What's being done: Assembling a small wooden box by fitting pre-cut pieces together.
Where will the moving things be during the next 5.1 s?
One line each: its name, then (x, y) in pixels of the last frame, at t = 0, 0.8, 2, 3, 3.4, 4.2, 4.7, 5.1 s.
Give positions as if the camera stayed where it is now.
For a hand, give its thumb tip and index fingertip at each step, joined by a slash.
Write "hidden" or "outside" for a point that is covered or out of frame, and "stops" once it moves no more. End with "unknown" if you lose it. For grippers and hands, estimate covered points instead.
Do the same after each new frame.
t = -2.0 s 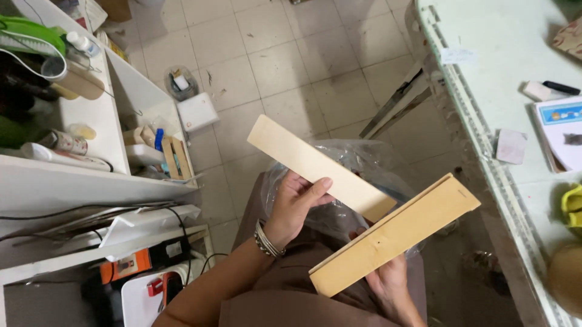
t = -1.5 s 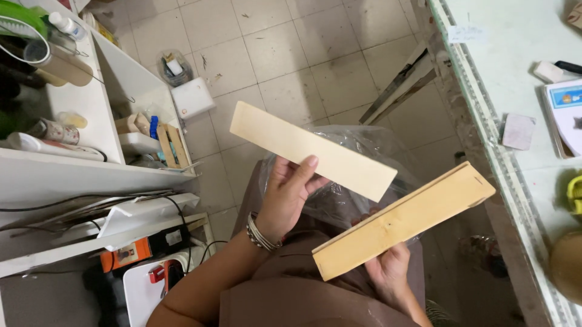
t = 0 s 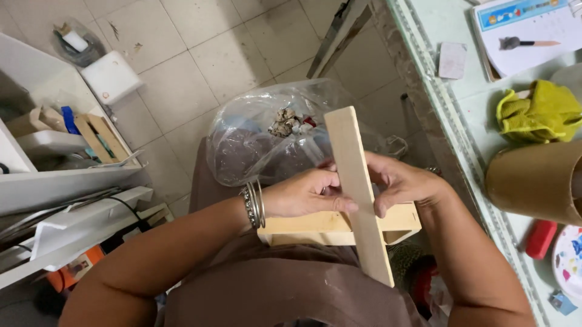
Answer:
flat wooden slat: (358, 195) (343, 183) (345, 187) (317, 162) (311, 171) (311, 166) (316, 165) (318, 163)
open wooden box: (336, 227) (346, 225) (343, 208) (315, 199) (309, 205) (309, 201) stops
left hand: (356, 207)/(361, 199) (308, 239)/(349, 206) (289, 213)/(304, 183) (272, 178)/(271, 156) (258, 199)/(255, 166) (255, 185)/(239, 145) (261, 187)/(244, 150) (262, 184)/(247, 151)
right hand: (378, 218)/(336, 169) (370, 206)/(348, 164) (374, 207)/(362, 196) (377, 171)/(363, 163) (381, 181)/(379, 165) (389, 183)/(383, 165) (381, 185)/(389, 153) (388, 182)/(384, 156)

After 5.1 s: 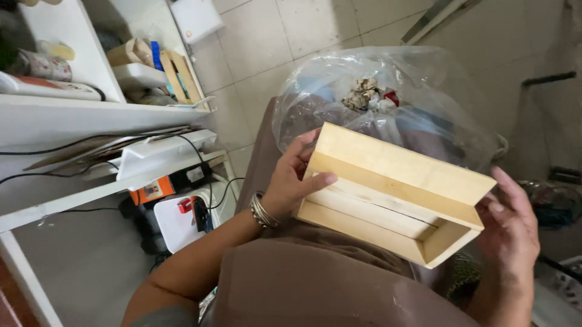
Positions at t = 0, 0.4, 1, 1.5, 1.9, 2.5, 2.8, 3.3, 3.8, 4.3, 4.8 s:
flat wooden slat: (405, 163) (394, 160) (395, 161) (402, 164) (405, 167) (403, 183) (412, 171) (407, 168) (405, 166) (409, 169) (403, 166)
open wooden box: (387, 209) (381, 205) (380, 207) (384, 211) (383, 209) (388, 221) (392, 214) (389, 212) (393, 211) (390, 212) (387, 212)
left hand: (332, 178)/(322, 132) (333, 174)/(318, 121) (330, 174)/(317, 121) (331, 176)/(318, 131) (330, 179)/(319, 131) (336, 195)/(331, 133) (338, 190)/(336, 141) (345, 184)/(344, 155) (348, 182)/(346, 154) (345, 187)/(347, 154) (342, 187)/(345, 153)
right hand: (493, 209)/(497, 172) (493, 207)/(494, 171) (491, 206)/(498, 170) (482, 201)/(495, 172) (479, 199)/(478, 189) (468, 206)/(481, 177) (478, 196)/(491, 181) (510, 191)/(489, 172) (530, 189)/(496, 164) (559, 168)/(524, 148) (470, 179)/(464, 163)

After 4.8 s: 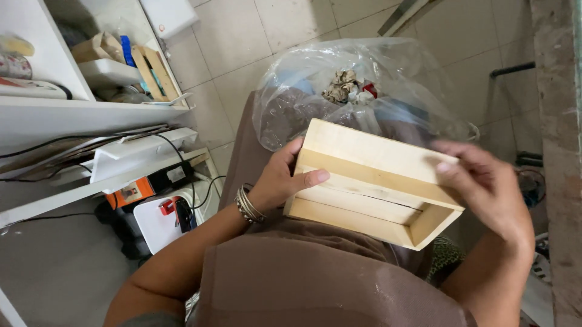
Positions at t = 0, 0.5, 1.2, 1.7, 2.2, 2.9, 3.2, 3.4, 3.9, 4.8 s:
flat wooden slat: (382, 153) (371, 163) (397, 157) (390, 159) (389, 160) (389, 153) (388, 152) (389, 153) (391, 154) (385, 152)
left hand: (324, 176)/(326, 143) (328, 183)/(330, 141) (329, 187)/(329, 143) (332, 187)/(333, 147) (331, 184)/(332, 150) (336, 172)/(334, 140) (334, 172)/(331, 141) (333, 173)/(328, 145) (328, 176)/(330, 148) (339, 165)/(334, 144)
right hand: (445, 162)/(439, 147) (430, 188)/(415, 177) (450, 175)/(455, 156) (443, 177)/(444, 159) (457, 172)/(448, 156) (460, 208)/(453, 177) (454, 205)/(449, 185) (455, 205)/(451, 182) (454, 203)/(444, 182) (452, 195)/(439, 184)

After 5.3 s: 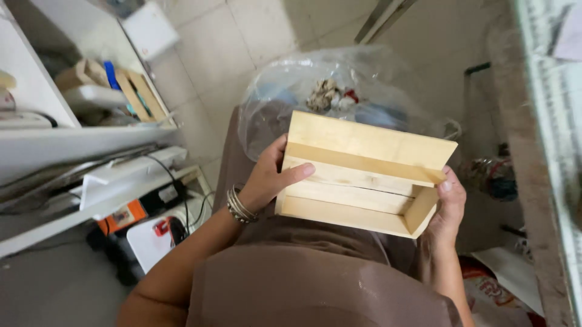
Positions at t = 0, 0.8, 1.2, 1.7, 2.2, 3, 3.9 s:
flat wooden slat: (371, 142) (385, 122) (385, 123) (395, 126) (385, 122) (394, 132) outside
open wooden box: (356, 191) (365, 185) (365, 188) (374, 190) (363, 187) (357, 190) outside
left hand: (314, 169)/(310, 137) (312, 146)/(308, 115) (312, 149)/(306, 114) (306, 165)/(311, 119) (311, 158)/(306, 122) (325, 154)/(328, 100) outside
right hand: (441, 181)/(427, 169) (462, 189)/(457, 157) (471, 192)/(466, 159) (479, 197)/(477, 164) (475, 193)/(476, 159) (469, 182)/(469, 162) outside

